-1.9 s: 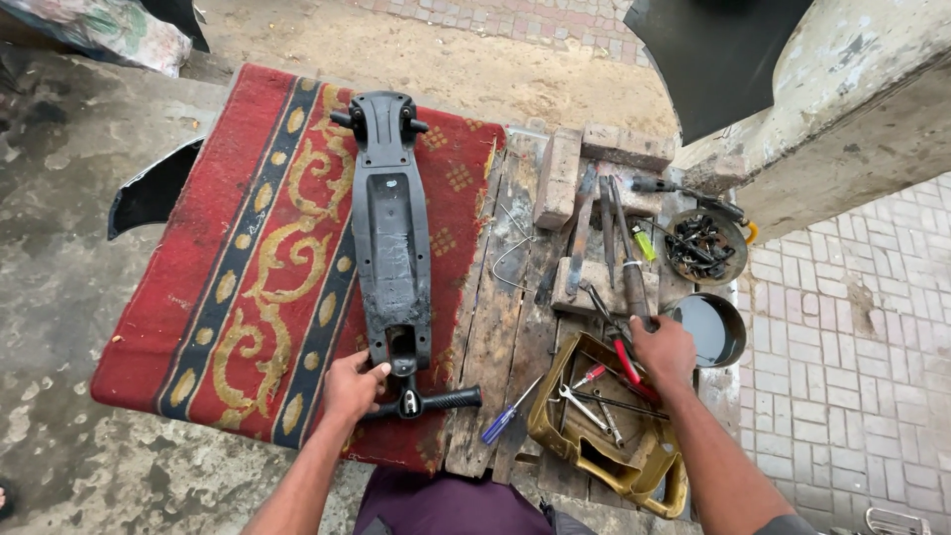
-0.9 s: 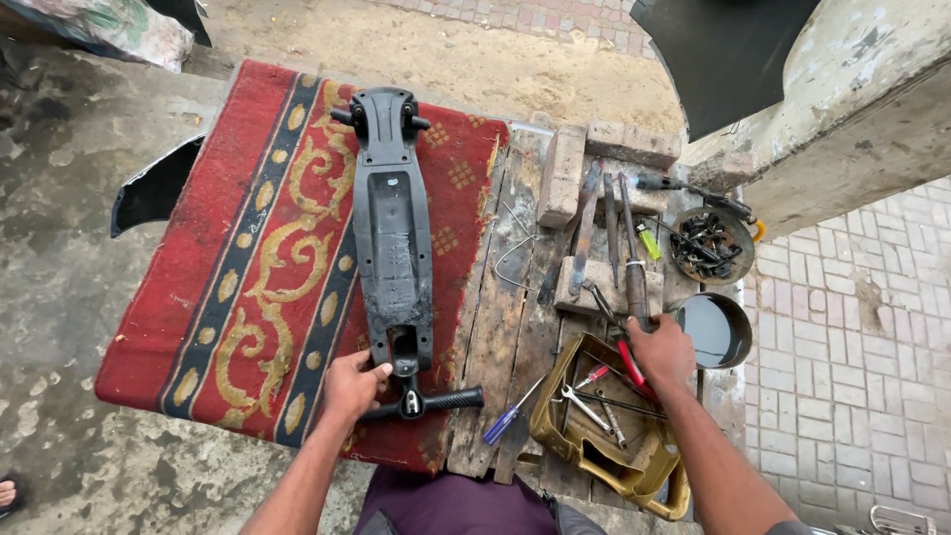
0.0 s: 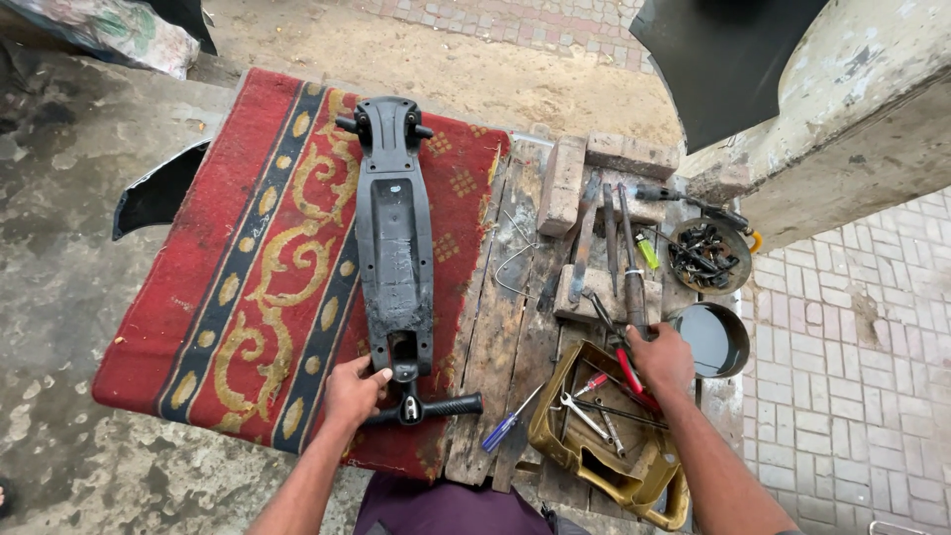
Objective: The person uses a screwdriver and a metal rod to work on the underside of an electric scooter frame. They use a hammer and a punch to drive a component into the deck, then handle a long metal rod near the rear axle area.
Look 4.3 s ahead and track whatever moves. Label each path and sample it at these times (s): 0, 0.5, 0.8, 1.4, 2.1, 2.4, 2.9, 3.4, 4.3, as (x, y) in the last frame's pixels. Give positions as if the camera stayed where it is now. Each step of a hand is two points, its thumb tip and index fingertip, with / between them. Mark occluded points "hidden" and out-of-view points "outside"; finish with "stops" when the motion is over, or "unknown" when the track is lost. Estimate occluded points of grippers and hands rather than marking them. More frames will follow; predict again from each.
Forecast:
green lighter: (648, 251) (648, 251) (648, 251) (648, 251) (648, 251) (645, 247) (664, 258) (676, 362) hidden
right hand: (625, 330)/(645, 333) (624, 331)/(645, 333) (625, 330)/(645, 332) (624, 331)/(645, 332) (670, 265)/(667, 257) (647, 263)/(657, 273) (662, 272)/(671, 277) (676, 376)/(682, 370) (635, 321)/(641, 327)

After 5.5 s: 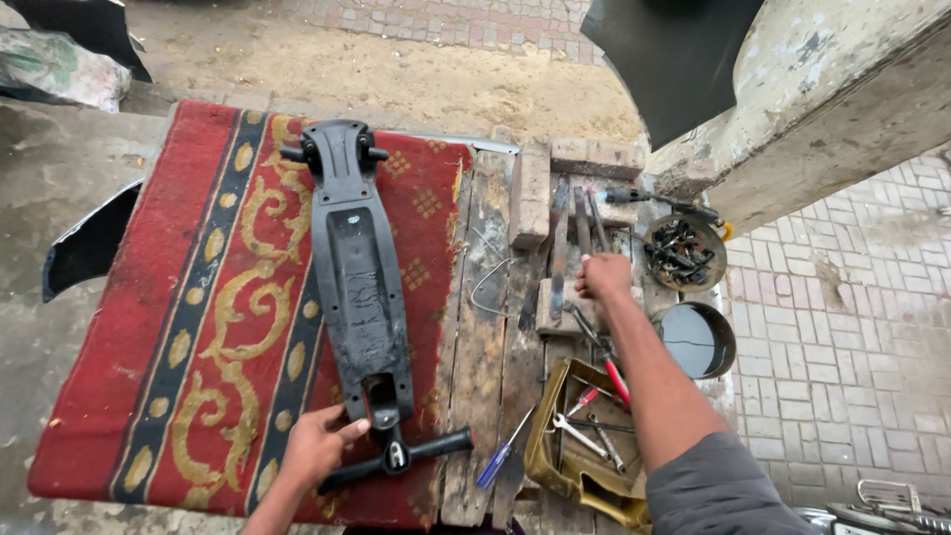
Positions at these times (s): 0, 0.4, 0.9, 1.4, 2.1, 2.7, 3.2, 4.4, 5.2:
black scooter frame: (361, 291) (362, 285) (365, 280) (360, 281) (365, 279) (380, 274) (383, 273) (360, 273) (356, 268)
dark flat metal file: (582, 232) (526, 295) (408, 363) (380, 379) (383, 377) (408, 374) (406, 379) (377, 384) (379, 383)
left hand: (367, 423)/(366, 411) (373, 423)/(360, 427) (371, 420)/(362, 402) (368, 426)/(362, 405) (370, 424)/(364, 406) (403, 419)/(400, 405) (386, 408)/(388, 397) (299, 283)/(339, 302) (292, 278)/(335, 302)
right hand: (586, 266)/(579, 266) (534, 323)/(530, 304) (415, 407)/(421, 409) (399, 413)/(401, 432) (403, 410)/(407, 427) (432, 406)/(436, 423) (430, 408)/(436, 424) (370, 432)/(367, 443) (370, 432)/(363, 444)

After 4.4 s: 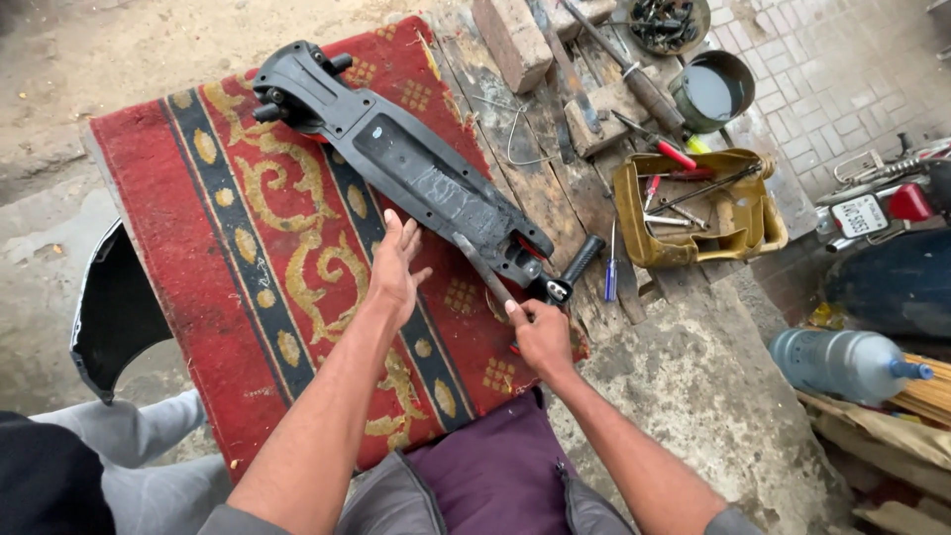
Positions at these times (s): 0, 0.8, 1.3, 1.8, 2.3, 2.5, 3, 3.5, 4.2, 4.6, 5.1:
right hand: (509, 307)/(508, 320) (508, 308)/(506, 322) (513, 308)/(508, 324) (512, 304)/(508, 322) (508, 301)/(504, 319) (508, 302)/(505, 317) (503, 312)/(500, 324) (504, 317)/(501, 330) (500, 322)/(498, 337) (497, 321)/(494, 335) (479, 324)/(474, 342)

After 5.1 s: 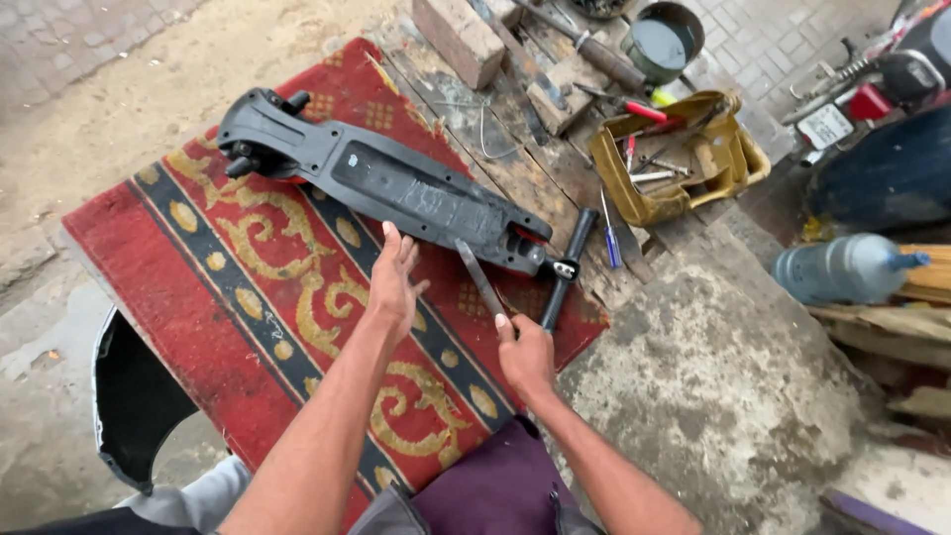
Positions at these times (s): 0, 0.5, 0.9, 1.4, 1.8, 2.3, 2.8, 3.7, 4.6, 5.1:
dark flat metal file: (481, 281) (483, 283) (486, 286) (485, 280) (482, 276) (479, 275) (480, 279) (484, 285) (492, 287) (500, 272)
right hand: (502, 322)/(501, 341) (497, 331)/(494, 347) (504, 329)/(502, 346) (502, 325)/(500, 342) (497, 319)/(494, 336) (494, 320)/(490, 335) (497, 324)/(494, 341) (503, 330)/(503, 346) (513, 328)/(510, 346) (521, 312)/(528, 339)

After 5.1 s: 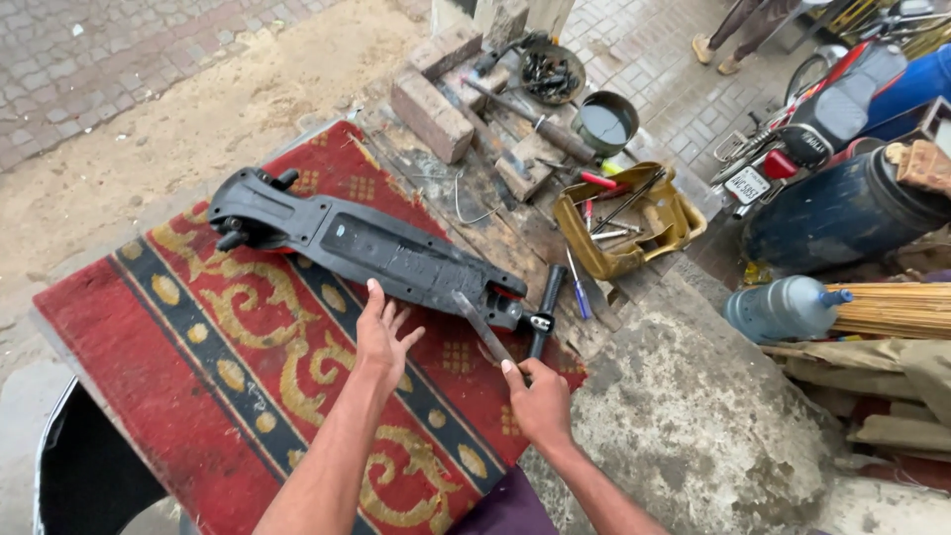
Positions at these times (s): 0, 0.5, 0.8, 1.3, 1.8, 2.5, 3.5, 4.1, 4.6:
black scooter frame: (389, 256) (396, 239) (401, 235) (403, 238) (406, 233) (400, 238) stops
dark flat metal file: (481, 328) (534, 270) (533, 145) (512, 119) (498, 117) (509, 127) stops
long thin metal strip: (490, 143) (490, 143) (490, 143) (490, 143) (490, 143) (490, 143) (481, 319) (484, 330) (484, 330)
left hand: (373, 285)/(377, 290) (405, 264)/(392, 279) (406, 258)/(396, 272) (406, 257)/(398, 274) (406, 257)/(407, 262) (401, 265)/(398, 281) (393, 315)/(381, 272) stops
right hand: (504, 365)/(513, 391) (559, 264)/(557, 276) (552, 163)/(556, 155) (536, 133)/(535, 121) (518, 132)/(520, 121) (543, 146)/(563, 138) (494, 373)/(504, 364) (488, 386)/(498, 381) (488, 388)/(497, 382)

